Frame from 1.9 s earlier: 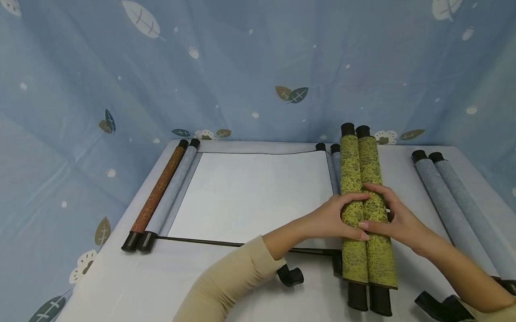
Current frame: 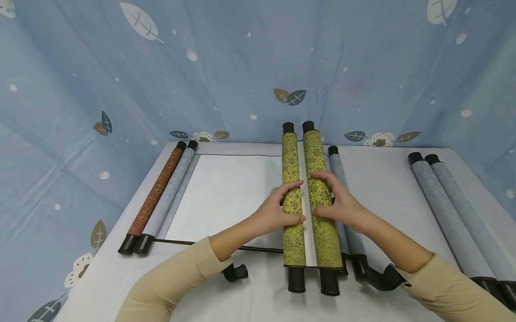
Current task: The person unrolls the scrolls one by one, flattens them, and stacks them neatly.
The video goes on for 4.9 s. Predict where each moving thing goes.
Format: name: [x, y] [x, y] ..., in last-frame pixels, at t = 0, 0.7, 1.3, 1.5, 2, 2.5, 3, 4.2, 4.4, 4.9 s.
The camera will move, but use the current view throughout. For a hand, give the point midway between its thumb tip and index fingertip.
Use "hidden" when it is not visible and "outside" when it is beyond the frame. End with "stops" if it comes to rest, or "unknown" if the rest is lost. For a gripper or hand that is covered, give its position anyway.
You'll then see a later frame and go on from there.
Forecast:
yellow-green patterned scroll: [306, 199] [301, 197] [299, 198] [299, 199] [298, 200] [298, 197] [296, 201] [295, 200] stops
left hand: [304, 199] [302, 199] [291, 198] [288, 194] [292, 197] [283, 194] [284, 197] [271, 198] [265, 196] [258, 191]
right hand: [312, 192] [301, 194] [309, 193] [310, 191] [308, 194] [315, 190] [310, 195] [316, 195] [319, 194] [325, 190]

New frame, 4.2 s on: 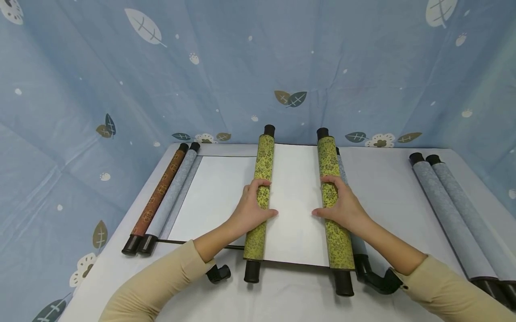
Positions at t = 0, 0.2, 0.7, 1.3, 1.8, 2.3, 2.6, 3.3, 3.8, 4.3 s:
left hand: [272, 198] [267, 196] [260, 191] [257, 195] [253, 192] [256, 195] [251, 193] [244, 191] stops
right hand: [317, 195] [320, 194] [326, 190] [325, 194] [332, 191] [332, 195] [340, 193] [346, 188] [349, 187] [354, 186]

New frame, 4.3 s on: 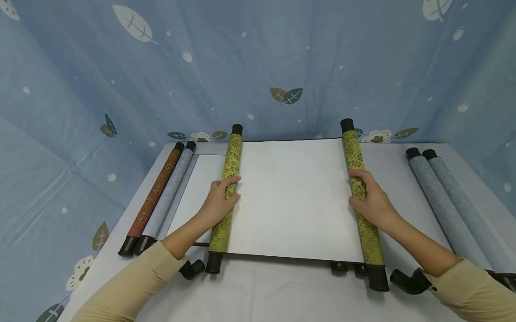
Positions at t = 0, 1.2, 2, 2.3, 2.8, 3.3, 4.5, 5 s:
left hand: [238, 188] [226, 193] [218, 192] [218, 193] [209, 190] [207, 188] [199, 185] [199, 186]
right hand: [351, 185] [347, 189] [358, 186] [354, 189] [363, 186] [366, 185] [380, 183] [382, 180]

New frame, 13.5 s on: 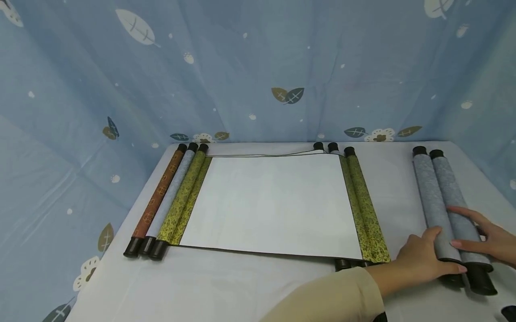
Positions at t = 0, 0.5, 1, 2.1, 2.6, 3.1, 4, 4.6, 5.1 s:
pale blue-gray scroll: [447, 208] [443, 211] [436, 211] [411, 205] [408, 196] [394, 193] [355, 189] [339, 198] [333, 198]
left hand: [457, 248] [450, 240] [438, 237] unknown
right hand: [452, 218] [452, 222] [446, 223] [427, 226] [422, 224] [404, 221] [356, 203] [338, 198] [335, 196]

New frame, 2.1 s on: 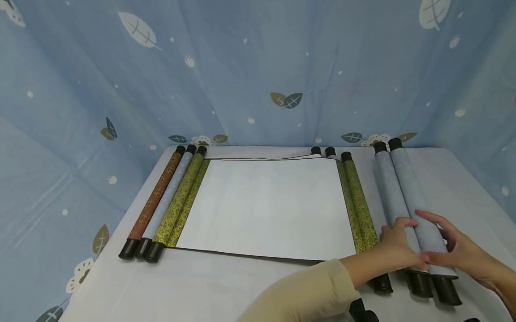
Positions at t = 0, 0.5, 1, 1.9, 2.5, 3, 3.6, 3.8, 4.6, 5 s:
pale blue-gray scroll: [407, 209] [404, 201] [390, 197] [352, 193] [337, 201] [330, 202] [325, 202] [322, 200] [320, 198] [317, 198]
right hand: [423, 231] [417, 228] [400, 225] [353, 206] [335, 202] [332, 200] [329, 196] [326, 198] [336, 192] [332, 195]

